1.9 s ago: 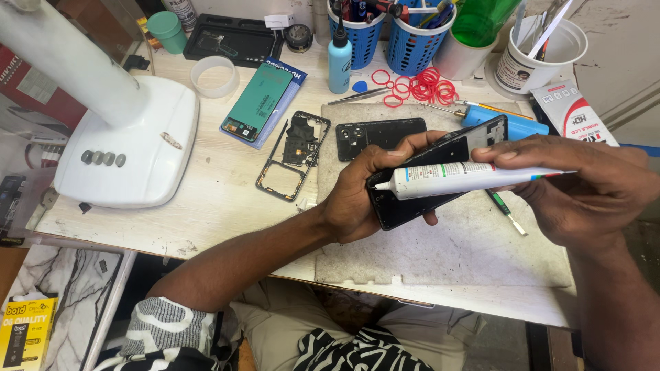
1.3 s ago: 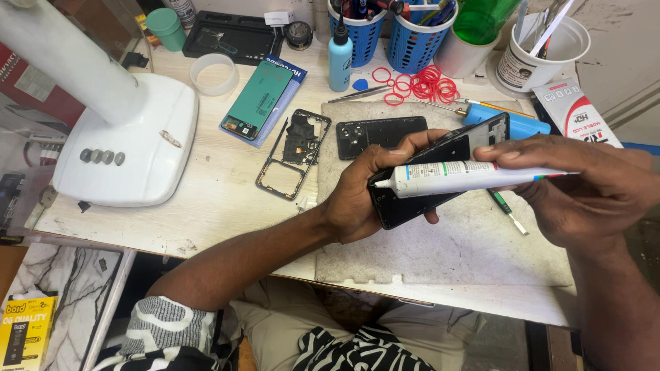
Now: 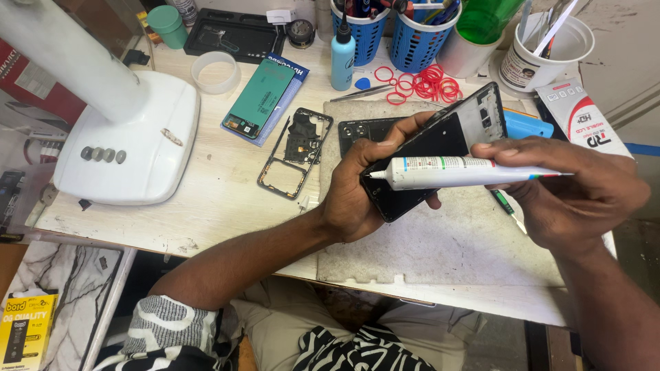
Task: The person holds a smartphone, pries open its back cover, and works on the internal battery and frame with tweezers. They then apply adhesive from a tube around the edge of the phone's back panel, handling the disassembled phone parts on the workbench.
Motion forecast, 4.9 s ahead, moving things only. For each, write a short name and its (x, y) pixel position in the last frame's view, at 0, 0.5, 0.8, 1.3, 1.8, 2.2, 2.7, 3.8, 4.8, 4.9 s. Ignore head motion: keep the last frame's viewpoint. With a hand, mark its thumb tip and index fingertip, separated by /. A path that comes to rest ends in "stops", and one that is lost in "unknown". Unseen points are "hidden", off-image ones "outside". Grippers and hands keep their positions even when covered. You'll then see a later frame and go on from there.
black smartphone chassis: (435, 150) (432, 146) (432, 145) (430, 141) stops
white adhesive tube: (466, 171) (464, 172) (463, 172) (462, 174) (463, 172) (469, 169) (476, 165) (499, 151) (491, 154) (492, 154)
left hand: (386, 141)/(439, 120) (383, 141)/(432, 118) (381, 140)/(430, 119) (378, 140)/(424, 114) (376, 141)/(424, 113) (374, 141)/(422, 114) stops
right hand: (502, 164)/(510, 145) (502, 164)/(509, 148) (501, 166)/(507, 147) (499, 169)/(507, 150) (503, 165)/(508, 150) (503, 164)/(513, 147) (509, 160)/(522, 143) (534, 153)/(547, 132) (532, 153)/(543, 137) (531, 155)/(542, 136)

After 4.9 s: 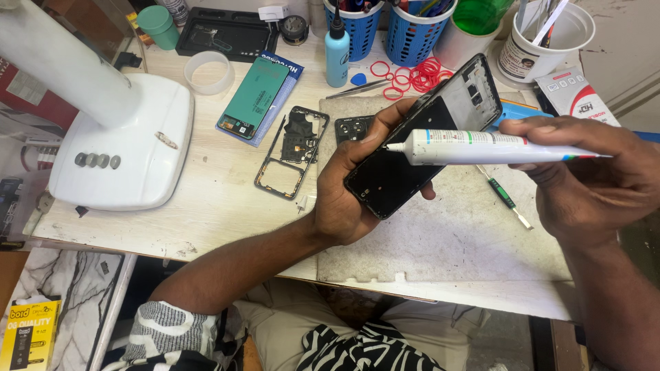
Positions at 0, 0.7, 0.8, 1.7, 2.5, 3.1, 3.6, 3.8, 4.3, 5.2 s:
white adhesive tube: (492, 148) (501, 143) (503, 142) (516, 131) (530, 122) (537, 117) (531, 120) (535, 118) (537, 115) (549, 106)
right hand: (532, 148)/(542, 128) (538, 145)/(553, 125) (537, 144)/(554, 126) (549, 136)/(572, 116) (561, 133)/(587, 111) (569, 125)/(592, 102) (561, 130)/(593, 106) (561, 127)/(591, 105) (566, 124)/(596, 101) (570, 114)/(597, 99)

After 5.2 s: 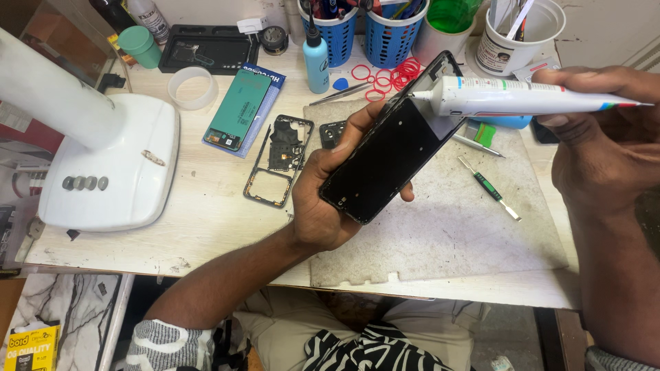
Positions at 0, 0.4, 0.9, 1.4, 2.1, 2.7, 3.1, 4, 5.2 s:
white adhesive tube: (526, 98) (528, 96) (535, 93) (535, 93) (542, 85) (547, 81) (549, 80) (555, 73) (564, 67)
right hand: (546, 104)/(571, 88) (549, 104)/(576, 84) (553, 99)/(580, 83) (557, 101)/(583, 83) (559, 99)/(591, 81) (565, 98)/(597, 77) (566, 95)/(598, 76) (573, 96)/(604, 79) (593, 92)/(614, 71)

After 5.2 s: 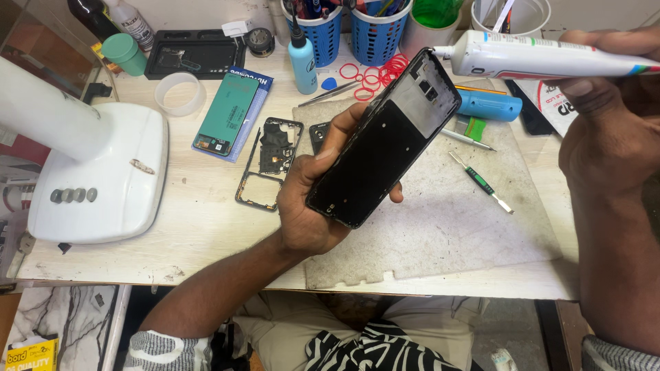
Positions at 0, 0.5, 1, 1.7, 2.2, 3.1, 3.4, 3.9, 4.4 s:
black smartphone chassis: (384, 138) (380, 137) (375, 142) (360, 156) (364, 165) stops
white adhesive tube: (550, 58) (568, 45) (509, 46) (432, 103) (412, 136) stops
left hand: (325, 156)/(371, 112) (324, 154)/(368, 106) (311, 112)/(373, 101) (301, 110)/(369, 102) (306, 126)/(373, 110) (308, 130)/(363, 119) (307, 130)/(364, 119) (308, 129)/(383, 121) (309, 129)/(382, 118)
right hand: (579, 82)/(599, 60) (602, 76)/(616, 54) (531, 62)/(534, 44) (458, 118)/(459, 94) (437, 153)/(454, 126) (434, 155)/(449, 131) (435, 155)/(450, 133) stops

